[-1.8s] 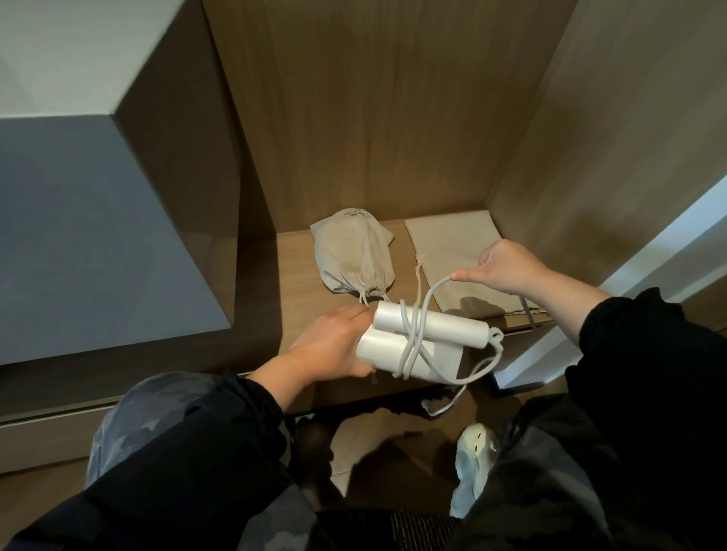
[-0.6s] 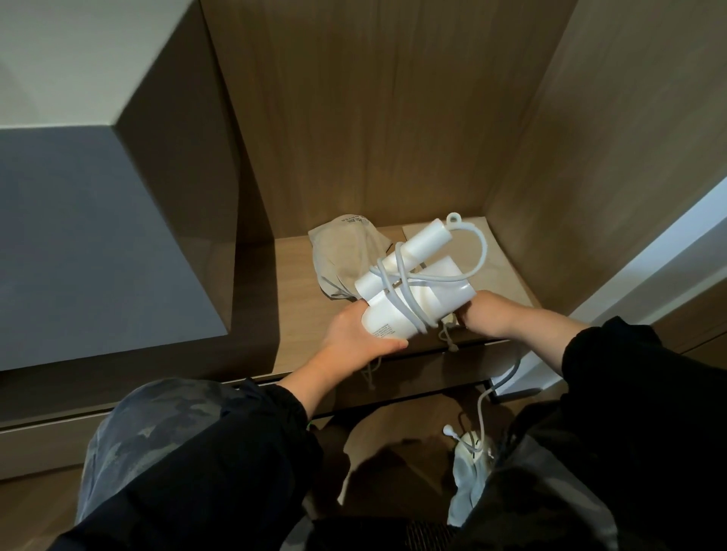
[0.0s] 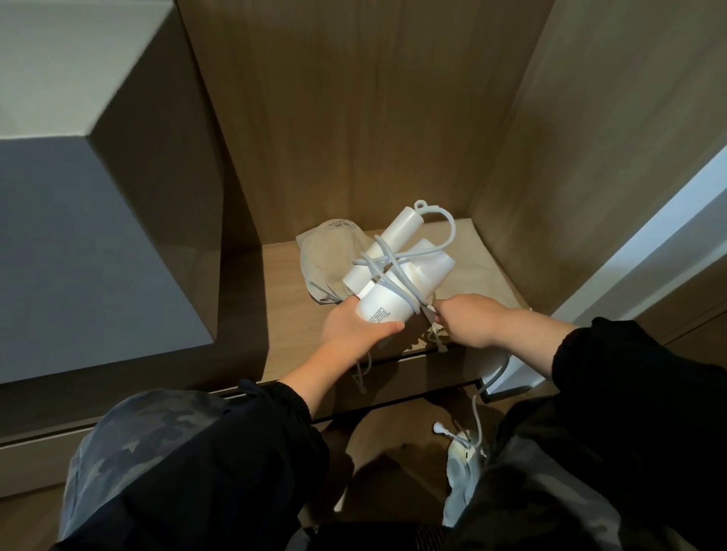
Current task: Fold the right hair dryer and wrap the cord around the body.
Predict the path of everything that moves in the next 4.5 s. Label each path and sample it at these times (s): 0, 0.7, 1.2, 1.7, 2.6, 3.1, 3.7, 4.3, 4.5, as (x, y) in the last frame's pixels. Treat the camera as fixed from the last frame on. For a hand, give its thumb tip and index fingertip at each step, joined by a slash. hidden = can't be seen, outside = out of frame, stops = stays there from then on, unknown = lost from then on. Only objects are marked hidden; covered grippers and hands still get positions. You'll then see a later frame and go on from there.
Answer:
white folding hair dryer: (398, 270) (409, 274) (428, 274) (434, 293) (425, 293) (423, 296) (430, 331) (432, 333) (430, 338)
left hand: (401, 319)/(371, 300) (407, 318)/(374, 295) (406, 317)/(383, 280) (402, 325)/(395, 282) (399, 325)/(390, 281) (379, 316)/(383, 276) (387, 343)/(388, 309) (383, 347)/(390, 310) (381, 351)/(386, 314)
right hand: (439, 319)/(440, 319) (458, 318)/(465, 324) (472, 298)/(471, 285) (449, 314)/(441, 239) (455, 312)/(422, 259) (461, 304)/(486, 305) (444, 269)/(456, 274) (473, 260)/(470, 277) (465, 261)/(499, 272)

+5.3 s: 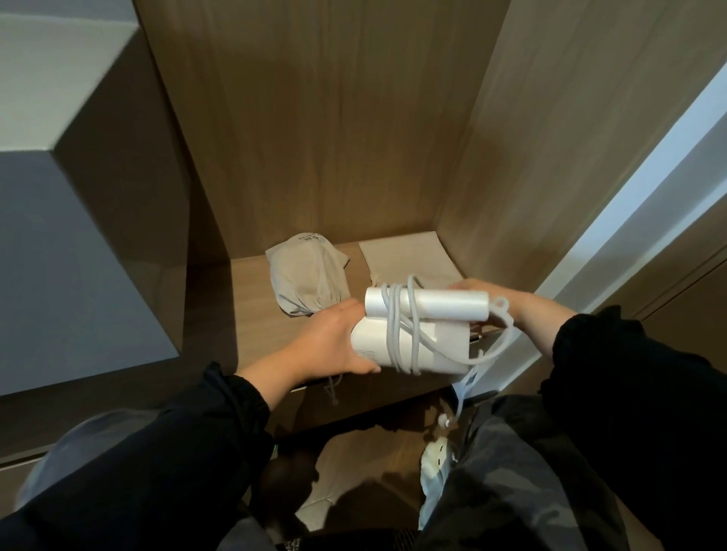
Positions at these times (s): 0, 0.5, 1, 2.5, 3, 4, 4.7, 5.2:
white folding hair dryer: (416, 329) (392, 281) (390, 288) (394, 338) (395, 380) (381, 303) (379, 309) (383, 314)
left hand: (379, 369)/(382, 314) (381, 336)/(364, 306) (396, 331)/(387, 323) (367, 366)/(361, 327) (353, 387)/(364, 350) (381, 346)/(375, 332) (380, 340)/(373, 338) (380, 353)/(364, 336)
right hand: (434, 316)/(442, 315) (422, 324)/(435, 343) (442, 342)/(432, 340) (422, 344)/(407, 328) (427, 315)/(430, 319) (427, 319)/(419, 334) (431, 314)/(446, 328) (440, 305)/(437, 306)

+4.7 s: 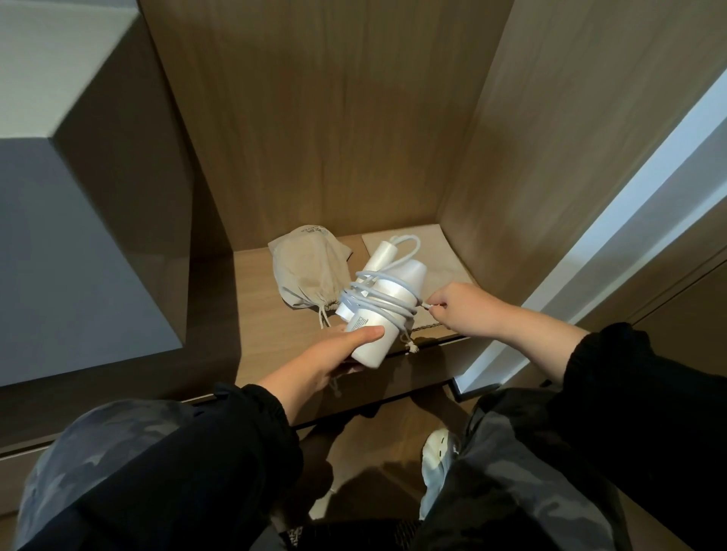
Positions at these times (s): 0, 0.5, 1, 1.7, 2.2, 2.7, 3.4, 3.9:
white folding hair dryer: (383, 301) (386, 306) (395, 317) (393, 317) (402, 331) (405, 328) (400, 336) (399, 340)
left hand: (383, 332)/(376, 331) (383, 346)/(367, 328) (381, 364)/(365, 334) (381, 364)/(363, 334) (386, 375)/(368, 336) (390, 373)/(370, 337) (386, 379)/(367, 348) (382, 383)/(366, 349)
right hand: (435, 307)/(450, 321) (444, 298)/(441, 299) (438, 296)/(440, 297) (440, 300)/(452, 278) (445, 325)/(450, 327) (448, 304)/(451, 294) (444, 318)/(443, 305) (427, 344)/(435, 341)

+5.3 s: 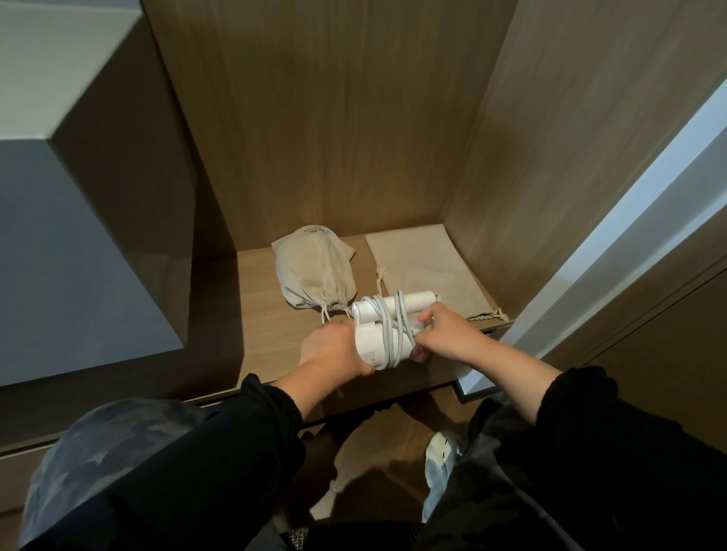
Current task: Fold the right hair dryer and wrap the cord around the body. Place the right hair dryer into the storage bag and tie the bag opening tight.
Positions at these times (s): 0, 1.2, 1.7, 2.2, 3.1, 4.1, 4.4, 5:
white folding hair dryer: (389, 329) (403, 360) (394, 341) (429, 326) (472, 306) (434, 349) (433, 341) (436, 333)
left hand: (373, 367)/(354, 331) (367, 372)/(374, 336) (357, 353)/(367, 318) (401, 321)/(398, 273) (416, 316)/(414, 320) (414, 278)/(405, 288) (403, 283)/(400, 294) (385, 304)/(396, 295)
right hand: (414, 339)/(412, 326) (423, 382)/(408, 340) (394, 346)/(394, 313) (433, 319)/(438, 314) (486, 298)/(488, 308) (459, 331)/(445, 354) (452, 326)/(436, 347) (452, 323)/(442, 346)

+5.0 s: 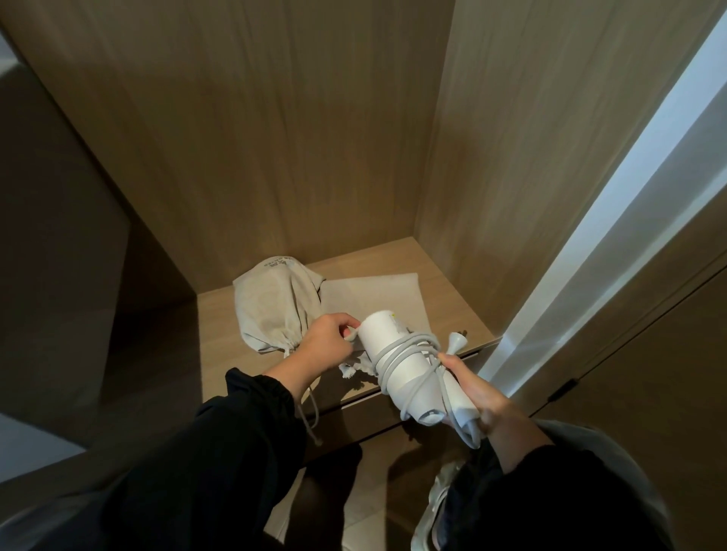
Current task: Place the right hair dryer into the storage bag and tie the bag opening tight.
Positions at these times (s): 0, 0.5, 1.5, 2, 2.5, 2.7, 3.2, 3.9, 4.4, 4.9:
white folding hair dryer: (411, 368) (409, 385) (411, 382) (417, 389) (424, 384) (413, 376) (411, 364) (420, 359) (404, 348) (393, 363)
beige drawstring storage bag: (376, 303) (378, 310) (378, 307) (384, 307) (386, 315) (382, 314) (375, 303) (372, 300) (373, 300) (375, 307)
left hand: (349, 344)/(361, 331) (373, 342)/(385, 342) (393, 329)/(383, 342) (406, 343)/(395, 351) (388, 387)/(394, 376) (385, 361)/(387, 355) (387, 355)/(387, 333) (395, 339)/(416, 300) (365, 341)/(365, 315) (340, 359)/(359, 342)
right hand: (425, 359)/(422, 379) (413, 359)/(422, 370) (395, 378)/(406, 355) (402, 366)/(415, 357) (427, 367)/(427, 372) (420, 354)/(415, 362) (427, 363)/(417, 357) (421, 396)/(409, 357) (404, 375)/(400, 359) (404, 344)/(393, 358)

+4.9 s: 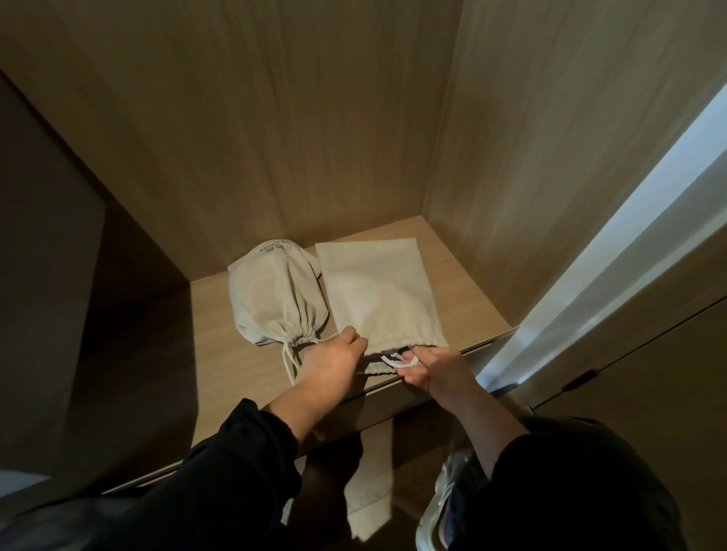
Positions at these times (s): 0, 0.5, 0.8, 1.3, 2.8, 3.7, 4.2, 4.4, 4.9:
white folding hair dryer: (400, 359) (377, 356) hidden hidden hidden hidden hidden hidden hidden
beige drawstring storage bag: (379, 298) (377, 298) (378, 303) (376, 298) (377, 323) (373, 332) (394, 358) (393, 350) (342, 334)
left hand: (342, 356)/(362, 337) (340, 349)/(346, 326) (334, 355)/(329, 353) (327, 335)/(332, 343) (287, 226)/(279, 258) (334, 219)/(330, 216) (426, 270)/(403, 276) (415, 249)/(387, 255) (362, 250)/(362, 243)
right hand: (412, 339)/(400, 352) (407, 355)/(399, 350) (426, 361)/(445, 350) (437, 341)/(436, 350) (488, 217)/(503, 248) (475, 161)/(457, 189) (464, 173)/(443, 200) (454, 169)/(435, 191) (390, 150)/(374, 170)

